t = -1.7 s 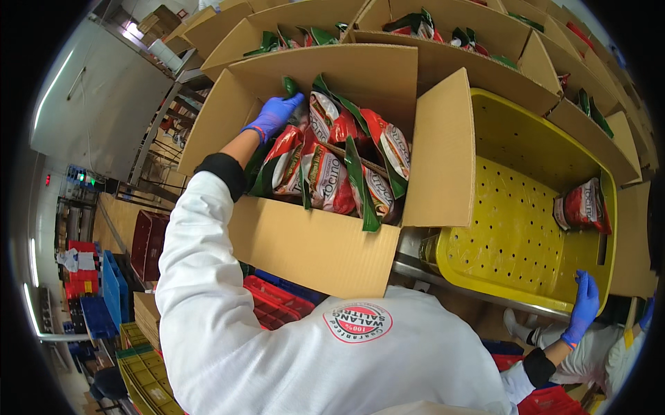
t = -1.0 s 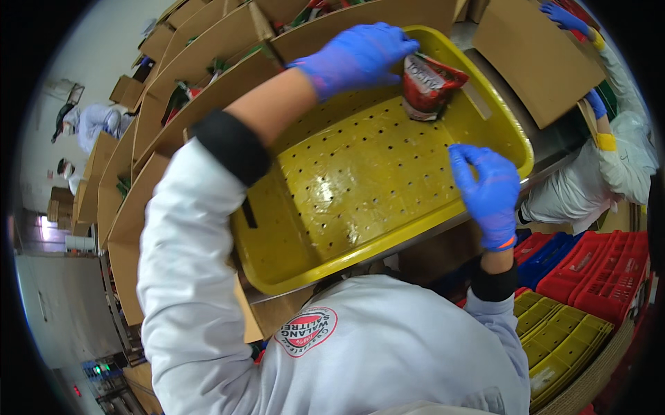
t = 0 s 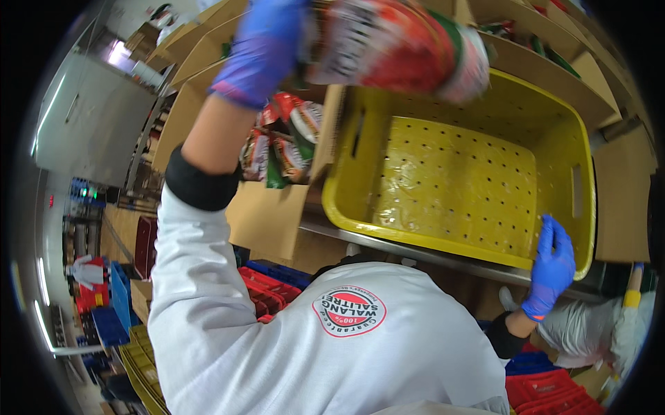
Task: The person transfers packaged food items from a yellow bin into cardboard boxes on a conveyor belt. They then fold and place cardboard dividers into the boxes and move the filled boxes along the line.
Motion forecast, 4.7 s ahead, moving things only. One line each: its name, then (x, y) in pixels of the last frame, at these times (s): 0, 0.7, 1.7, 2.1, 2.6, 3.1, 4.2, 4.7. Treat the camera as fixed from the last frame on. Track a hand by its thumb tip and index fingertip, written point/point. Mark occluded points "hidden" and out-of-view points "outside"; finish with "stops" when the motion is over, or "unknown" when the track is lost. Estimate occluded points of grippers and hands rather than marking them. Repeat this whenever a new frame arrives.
red and green tocino packet: (395, 47) (213, 117) (212, 120) (224, 106) (220, 103) hidden hidden hidden
yellow perforated bin: (462, 182) (482, 166) (477, 171) (479, 168) (472, 162) (480, 170) (564, 183) (564, 183)
open cardboard box of packets: (270, 150) (270, 150) (270, 150) (270, 150) (270, 150) (270, 150) (275, 139) (257, 142)
left hand: outside (203, 92)/(199, 101) (221, 101)/(213, 106) (226, 106)/(219, 109) (228, 104)/(221, 109) (276, 47)/(286, 35) (217, 224)/(213, 221) (196, 184)/(167, 193)
right hand: (550, 226)/(551, 220) (563, 228)/(561, 227) (558, 236)/(551, 249) (556, 234)/(549, 248) (552, 232)/(546, 239) (566, 242)/(559, 251) (355, 109)/(355, 81) (343, 123)/(349, 96)

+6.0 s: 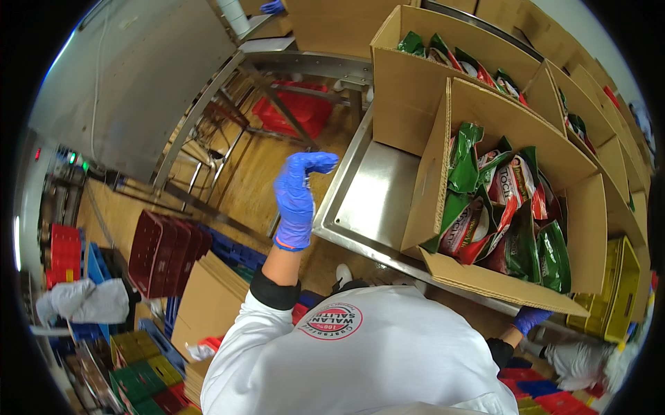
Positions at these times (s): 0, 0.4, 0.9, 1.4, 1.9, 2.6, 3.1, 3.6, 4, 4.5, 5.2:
open cardboard box of packets: (504, 202) (504, 202) (504, 202) (504, 202) (504, 202) (504, 202) (504, 202) (504, 202) (504, 202) (503, 221) (468, 157)
open cardboard box of packets: (452, 67) (452, 67) (452, 67) (452, 67) (445, 71) (462, 79) (452, 31) (462, 20) outside stops
left hand: (293, 161)/(324, 159) (273, 135)/(295, 140) (239, 85)/(254, 90) (319, 18)/(329, 19) (395, 63)/(399, 28) (377, 32)/(404, 24) (401, 32)/(406, 28) (402, 21)/(413, 17) (443, 96)/(474, 80) (469, 117)/(452, 106) (413, 44)/(402, 41)
right hand: (551, 299)/(551, 289) (530, 313)/(533, 305) (467, 301)/(480, 298) (388, 257)/(385, 259) (419, 164)/(435, 171) (442, 131)/(462, 150) (473, 116)/(490, 132) (456, 59)/(455, 66) (361, 212)/(386, 174) (441, 316)/(450, 309) (391, 240)/(400, 239)

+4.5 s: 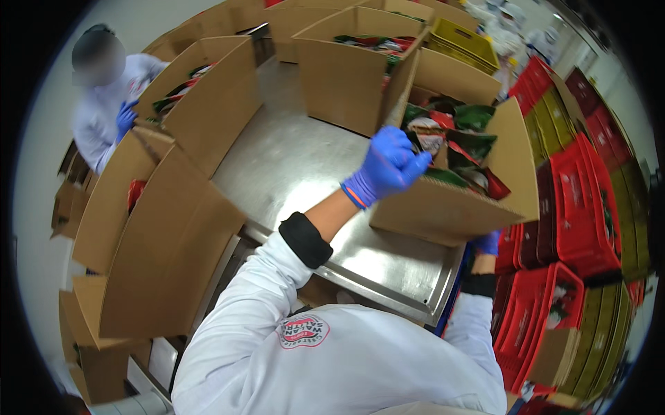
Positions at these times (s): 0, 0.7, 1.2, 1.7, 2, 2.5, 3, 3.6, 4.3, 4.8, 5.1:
open cardboard box of packets: (452, 156) (396, 170) (379, 160) (353, 144) (329, 133) (335, 131) stops
left hand: (428, 161)/(407, 171) (309, 178)/(294, 192) (355, 200)/(339, 206) (382, 222)/(361, 238) (356, 202)/(341, 205) (393, 207)/(392, 202) (369, 247)/(366, 238) (375, 250)/(372, 241) (372, 249)/(369, 239) (367, 247)/(363, 236) (373, 247)/(369, 236)
right hand: (491, 218)/(485, 209) (434, 258)/(429, 250) (412, 230)/(408, 219) (348, 216)/(370, 187) (349, 179)/(342, 168) (488, 243)/(484, 234) (484, 292)/(494, 293) (497, 290)/(500, 295) (498, 277)/(503, 284) (529, 283)/(538, 288) (556, 320)/(555, 324)

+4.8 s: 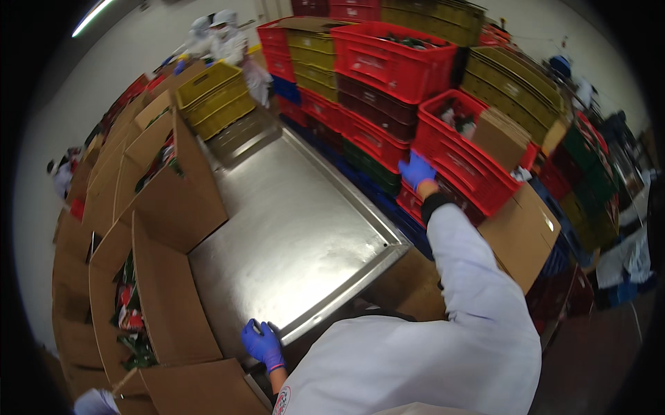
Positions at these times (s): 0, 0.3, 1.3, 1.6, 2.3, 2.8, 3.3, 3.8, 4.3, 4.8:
bundle of cardboard dividers: (501, 138) (501, 138) (501, 138) (501, 138) (501, 138) (497, 134) (503, 103) (540, 100) (576, 174) (526, 227)
left hand: (260, 331)/(249, 329) (263, 325)/(253, 323) (253, 297)/(237, 296) (295, 86)/(279, 68) (445, 108)/(438, 92) (472, 105)/(479, 109) (458, 74)/(473, 77) (483, 74)/(504, 76) (552, 136)/(561, 151) (552, 149)/(551, 152)
right hand: (391, 162)/(405, 151) (450, 138)/(457, 139) (381, 202)/(384, 196) (448, 131)/(437, 125) (549, 142)/(545, 138) (525, 143)/(529, 137) (534, 104)/(535, 98) (571, 99)/(574, 90) (596, 187)/(598, 179) (548, 228)/(553, 234)

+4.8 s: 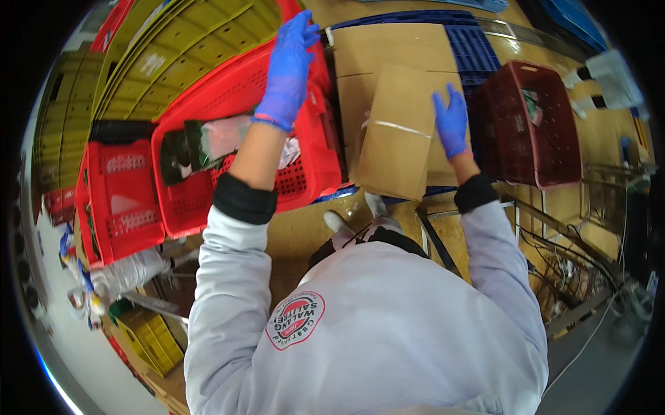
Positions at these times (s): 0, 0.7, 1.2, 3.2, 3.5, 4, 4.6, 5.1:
bundle of cardboard dividers: (397, 132) (391, 130) (319, 280) stops
crumpled white cloth: (289, 151) (287, 172) (294, 143) (258, 151) (320, 137) (461, 143) (443, 144) hidden
left hand: (295, 31)/(304, 25) (286, 167)/(284, 161) (295, 150)/(279, 105) (245, 129)/(252, 99) (241, 106)/(242, 68) (263, 172)/(237, 159) (261, 174)/(241, 165) (223, 223)/(205, 218)
right hand: (428, 99)/(443, 87) (397, 135)/(402, 120) (299, 121)/(287, 85) (251, 118)/(249, 116) (310, 124)/(311, 113) (473, 151)/(464, 137) (461, 136)/(468, 144) (313, 89)/(303, 70)

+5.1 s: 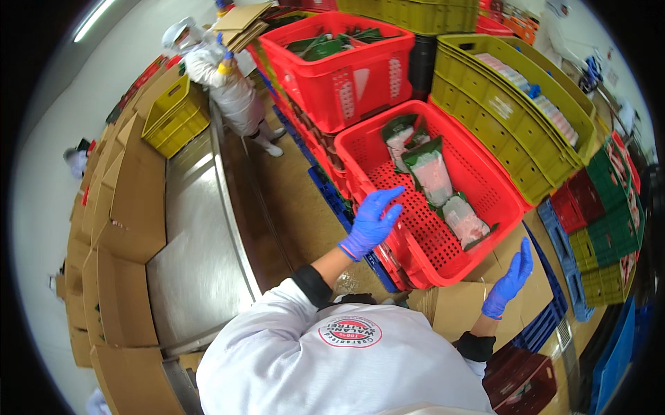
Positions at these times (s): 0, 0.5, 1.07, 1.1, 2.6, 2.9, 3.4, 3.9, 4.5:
left hand: (400, 210)/(399, 190) (276, 254)/(264, 240) (277, 253)/(267, 241) (277, 253)/(267, 240) (277, 255)/(270, 248) stops
right hand: (515, 257)/(524, 244) (423, 235)/(434, 225) (421, 237)/(437, 225) (422, 238)/(437, 225) (420, 241)/(435, 229) stops

